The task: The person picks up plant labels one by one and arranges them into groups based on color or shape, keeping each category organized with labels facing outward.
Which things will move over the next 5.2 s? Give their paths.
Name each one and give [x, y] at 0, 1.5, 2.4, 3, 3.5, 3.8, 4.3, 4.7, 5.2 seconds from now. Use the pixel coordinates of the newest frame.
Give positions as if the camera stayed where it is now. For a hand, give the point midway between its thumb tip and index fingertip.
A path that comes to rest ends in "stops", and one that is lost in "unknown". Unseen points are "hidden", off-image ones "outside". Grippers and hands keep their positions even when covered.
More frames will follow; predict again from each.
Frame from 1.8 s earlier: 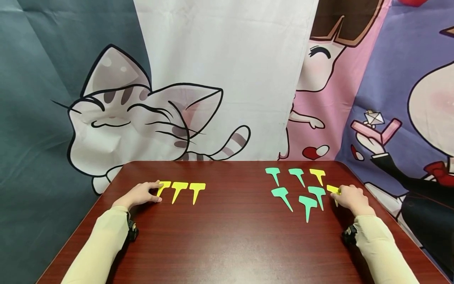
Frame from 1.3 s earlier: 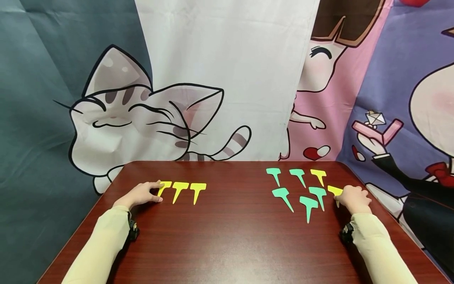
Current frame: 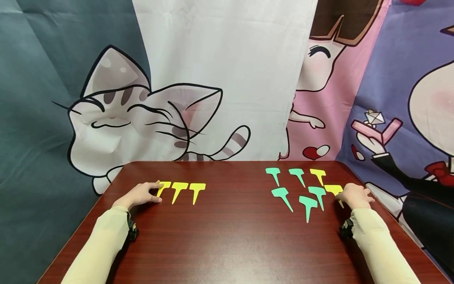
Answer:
yellow T-shaped plant label: [334, 190] [334, 189] [334, 188] [332, 187] [325, 183] [319, 181] [308, 178] [299, 176] [288, 176]
right hand: [344, 197] [340, 197] [339, 197] [338, 201] [331, 197] [326, 194] [314, 191] [305, 189] [294, 188]

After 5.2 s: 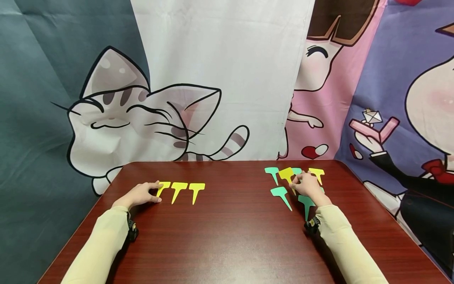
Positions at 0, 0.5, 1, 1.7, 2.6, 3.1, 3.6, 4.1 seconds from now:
yellow T-shaped plant label: [287, 175] [275, 175] [261, 176] [243, 181] [225, 184] [219, 186] [216, 185] [215, 186]
right hand: [293, 187] [281, 186] [268, 188] [250, 192] [232, 195] [226, 196] [221, 196] [217, 195]

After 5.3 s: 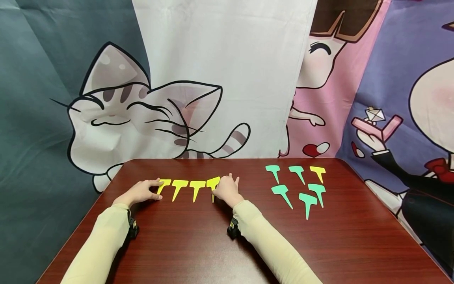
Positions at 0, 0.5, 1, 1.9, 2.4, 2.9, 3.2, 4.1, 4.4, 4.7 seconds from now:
right hand: [215, 193] [215, 194] [217, 184] [229, 178] unknown

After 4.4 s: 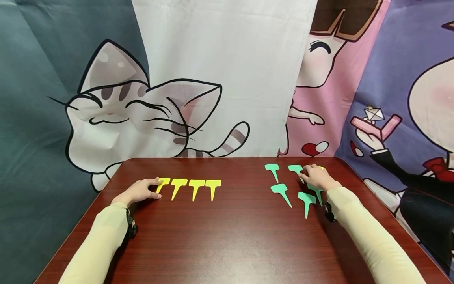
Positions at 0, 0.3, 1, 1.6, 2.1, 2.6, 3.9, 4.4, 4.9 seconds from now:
right hand: [302, 172] [310, 172] [322, 178] [323, 176] [325, 176] [326, 177] [321, 179] [319, 181] [317, 180]

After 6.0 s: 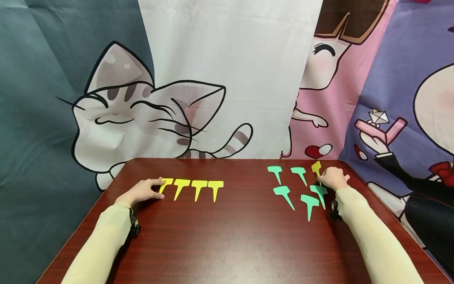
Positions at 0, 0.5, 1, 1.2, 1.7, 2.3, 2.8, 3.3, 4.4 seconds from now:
yellow T-shaped plant label: [316, 168] [312, 167] [305, 167] [301, 166] [290, 167] [274, 173] [259, 177] [250, 176] [237, 181]
right hand: [322, 181] [317, 181] [311, 181] [308, 182] [297, 182] [281, 188] [267, 191] [257, 191] [242, 195]

